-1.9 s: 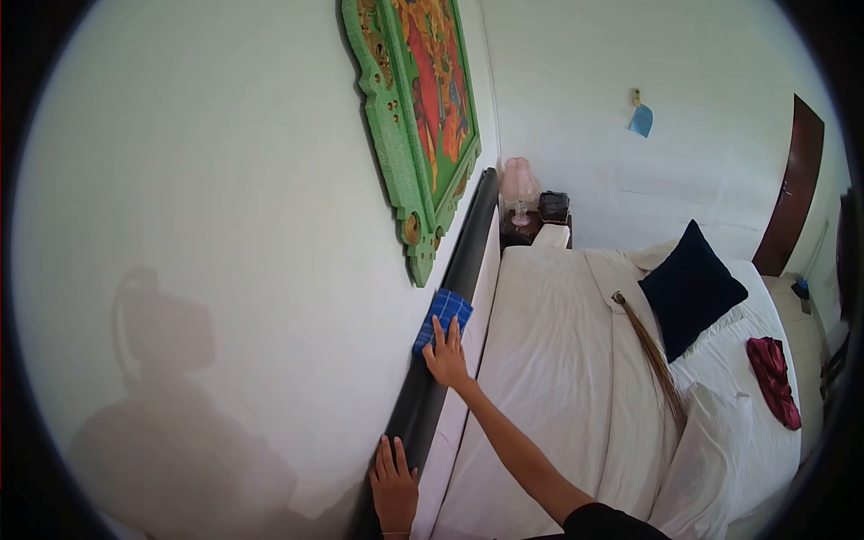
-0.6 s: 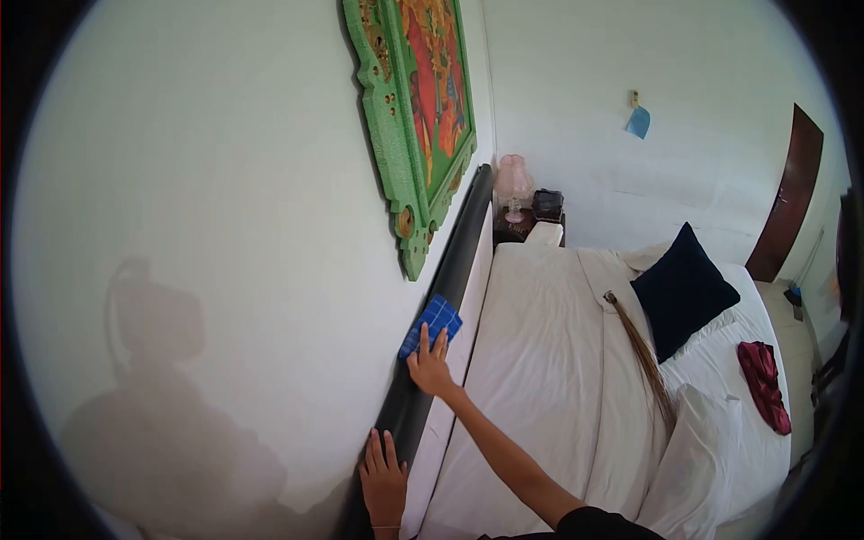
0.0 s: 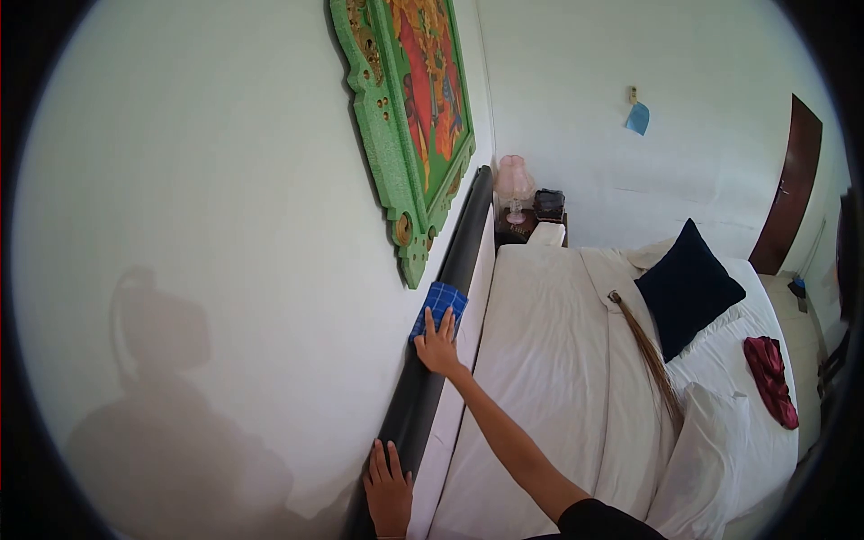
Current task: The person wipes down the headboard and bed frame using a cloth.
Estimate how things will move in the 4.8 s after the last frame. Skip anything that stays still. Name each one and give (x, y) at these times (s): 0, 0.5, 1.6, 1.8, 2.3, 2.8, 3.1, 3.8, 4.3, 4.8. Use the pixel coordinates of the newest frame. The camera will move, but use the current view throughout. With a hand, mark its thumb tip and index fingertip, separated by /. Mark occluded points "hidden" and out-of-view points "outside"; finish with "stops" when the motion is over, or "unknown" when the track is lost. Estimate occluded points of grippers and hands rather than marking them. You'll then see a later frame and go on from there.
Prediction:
blue checkered cloth: (440, 312) (437, 334) (445, 340) (429, 374) (441, 379) (437, 385) (424, 431) (420, 446) (411, 422) (398, 469)
left hand: (410, 476)/(390, 445) (410, 476)/(389, 446) (409, 476)/(388, 445) (408, 475)/(387, 446) (408, 476)/(389, 446) (410, 475)/(389, 446) (403, 476)/(383, 449) (383, 535)/(349, 514) stops
right hand: (416, 338)/(428, 308) (419, 363)/(423, 347) (427, 360)/(428, 349) (403, 403)/(416, 377) (414, 392)/(441, 376) (414, 396)/(440, 378) (402, 446)/(426, 424) (396, 466)/(421, 441) (385, 450)/(413, 418) (370, 500)/(399, 467)

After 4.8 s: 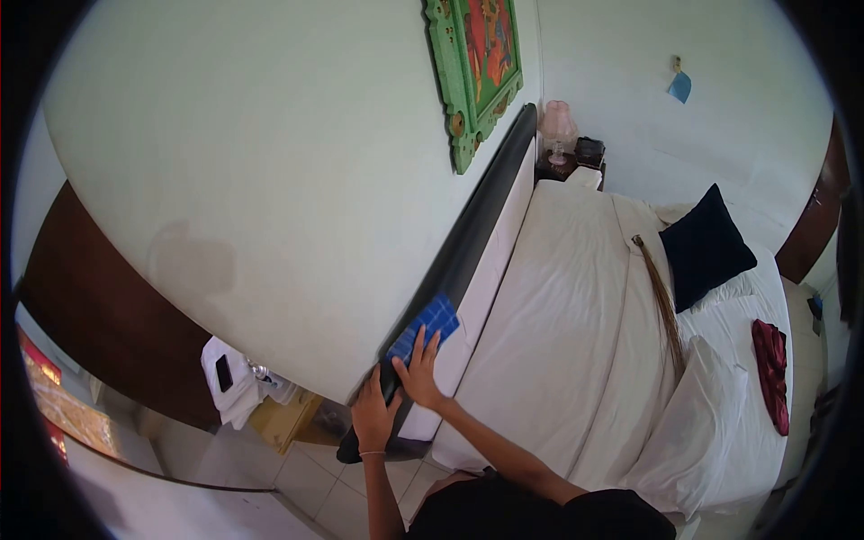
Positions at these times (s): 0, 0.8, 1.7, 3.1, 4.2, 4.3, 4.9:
blue checkered cloth: (425, 329) (431, 344) (424, 374) (367, 424) (389, 443) (394, 446) (393, 451)
left hand: (401, 388)/(376, 366) (379, 381)/(378, 370) (380, 382)/(378, 371) (378, 448)/(361, 423) (364, 456)/(339, 438) stops
right hand: (394, 358)/(426, 328) (398, 368)/(430, 340) (401, 385)/(415, 369) (401, 461)/(386, 452) (371, 473)/(389, 438) (373, 455)/(397, 434) (370, 473)/(396, 436)

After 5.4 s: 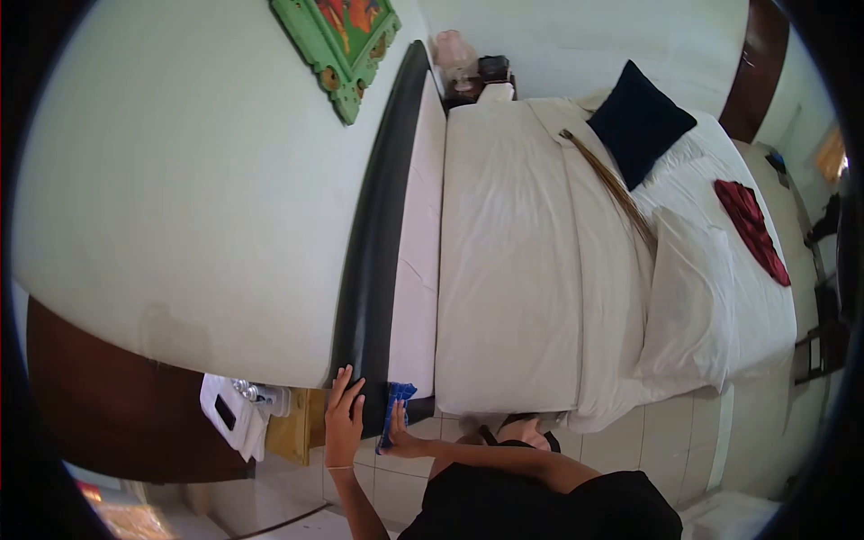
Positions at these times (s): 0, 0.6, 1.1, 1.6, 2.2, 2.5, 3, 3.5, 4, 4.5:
blue checkered cloth: (397, 410) (420, 396) (421, 390) (405, 355) (400, 326) (410, 320) (400, 296) (398, 317) (388, 247) (375, 247)
left hand: (361, 396)/(364, 382) (366, 398)/(369, 388) (369, 399)/(370, 389) (373, 400)/(371, 388) (376, 388)/(371, 369) (376, 387)/(371, 369) (375, 375)/(372, 355) (378, 355)/(376, 338) (379, 340)/(377, 316) (377, 339)/(372, 310)
right hand: (375, 456)/(390, 405) (398, 435)/(420, 389) (407, 425)/(424, 389) (409, 393)/(407, 351) (404, 368)/(396, 326) (403, 358)/(406, 316) (396, 335)/(393, 292) (399, 361)/(392, 318) (395, 290)/(380, 246) (384, 287)/(364, 248)

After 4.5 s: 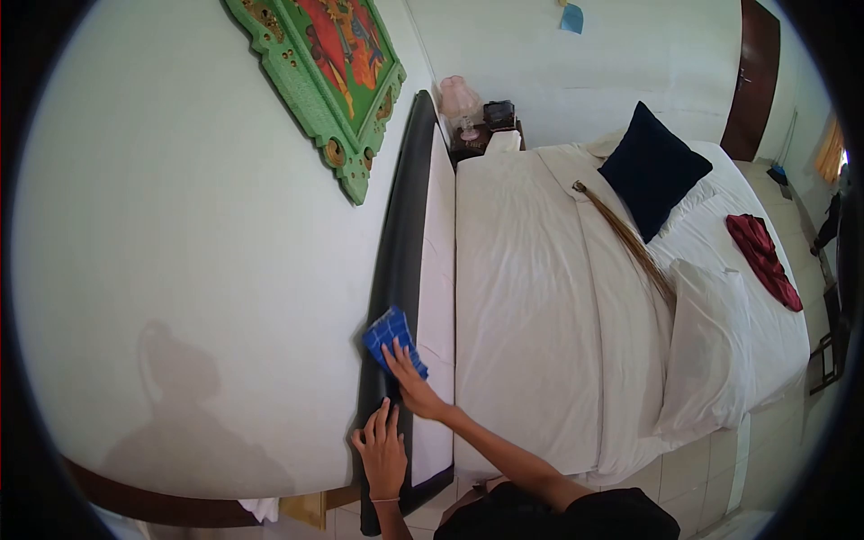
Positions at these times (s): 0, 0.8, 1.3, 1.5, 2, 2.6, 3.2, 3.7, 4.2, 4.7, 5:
blue checkered cloth: (394, 343) (406, 318) (409, 345) (398, 323) (418, 329) (415, 281) (404, 258) (417, 288) (422, 261) (422, 243) (434, 271)
left hand: (402, 437)/(395, 411) (402, 437)/(397, 412) (403, 436)/(398, 414) (402, 437)/(398, 414) (401, 437)/(397, 415) (400, 437)/(395, 413) (401, 415)/(392, 391) (399, 300)/(395, 275) (398, 287)/(395, 265) stops
right hand: (406, 382)/(384, 347) (414, 356)/(397, 318) (419, 388)/(406, 345) (411, 364)/(390, 326) (420, 370)/(410, 326) (418, 323)/(409, 277) (412, 300)/(396, 257) (420, 331)/(411, 286) (420, 302)/(417, 259) (420, 282)/(419, 239) (429, 300)/(431, 265)

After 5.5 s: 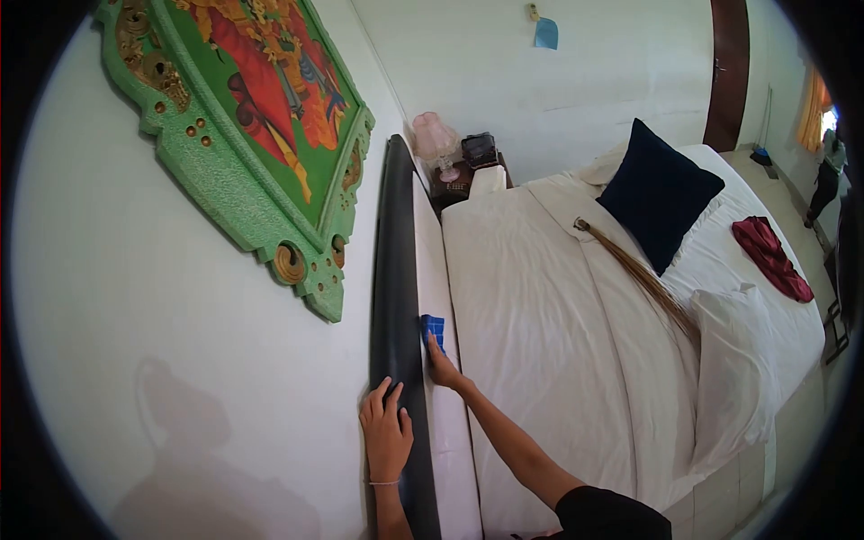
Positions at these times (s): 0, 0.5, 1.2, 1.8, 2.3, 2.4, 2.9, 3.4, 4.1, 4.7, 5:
blue checkered cloth: (433, 335) (454, 387) (460, 377) (450, 352) (463, 384) (464, 395) (442, 369) (447, 407) (450, 439) (443, 460) (471, 471)
left hand: (404, 411)/(400, 388) (402, 411)/(400, 388) (402, 410)/(400, 388) (402, 410)/(401, 387) (402, 410)/(399, 386) (401, 410)/(399, 386) (402, 412)/(398, 388) (402, 411)/(398, 389) (402, 412)/(399, 392) (405, 413)/(402, 394) (416, 444)/(417, 428)
right hand: (430, 366)/(430, 327) (451, 405)/(450, 374) (453, 395)/(458, 370) (449, 371)/(446, 345) (453, 408)/(462, 380) (453, 416)/(464, 390) (433, 397)/(437, 367) (439, 435)/(443, 401) (450, 469)/(445, 433) (447, 494)/(437, 461) (479, 474)/(472, 447)

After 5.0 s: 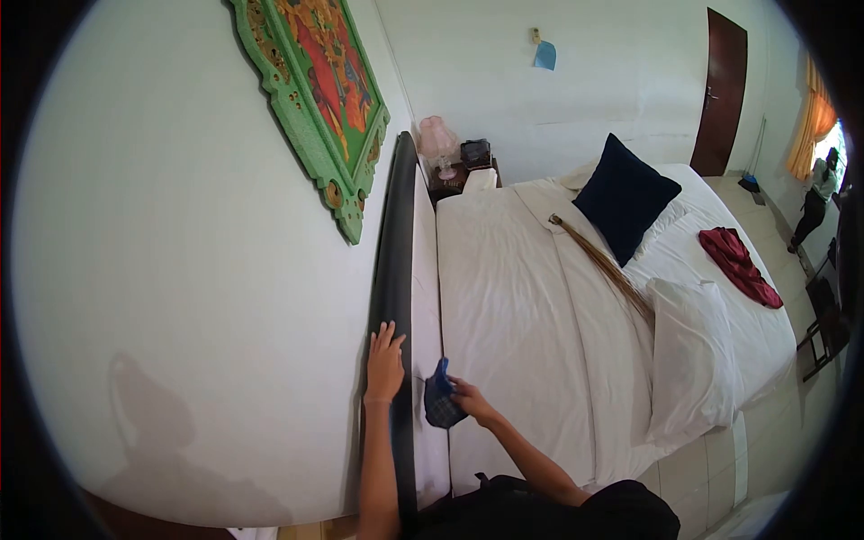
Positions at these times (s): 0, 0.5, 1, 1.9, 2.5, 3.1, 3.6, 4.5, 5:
blue checkered cloth: (443, 397) (462, 402) (422, 399) (432, 407) (440, 409) (446, 383) (440, 412) (433, 409) (440, 455)
left hand: (400, 350)/(403, 337) (483, 431)/(466, 397) (411, 382)/(415, 353) (428, 407)/(429, 390) (446, 416)/(443, 404) (447, 379)/(442, 366) (452, 418)/(448, 413) (448, 416)/(445, 412) (455, 455)/(453, 457)
right hand: (450, 399)/(445, 375) (471, 398)/(461, 392) (497, 427)/(490, 419) (513, 427)/(507, 424) (523, 435)/(518, 431) (524, 435)/(520, 430) (520, 439)/(515, 432) (535, 443)/(529, 437) (494, 452)/(492, 438)

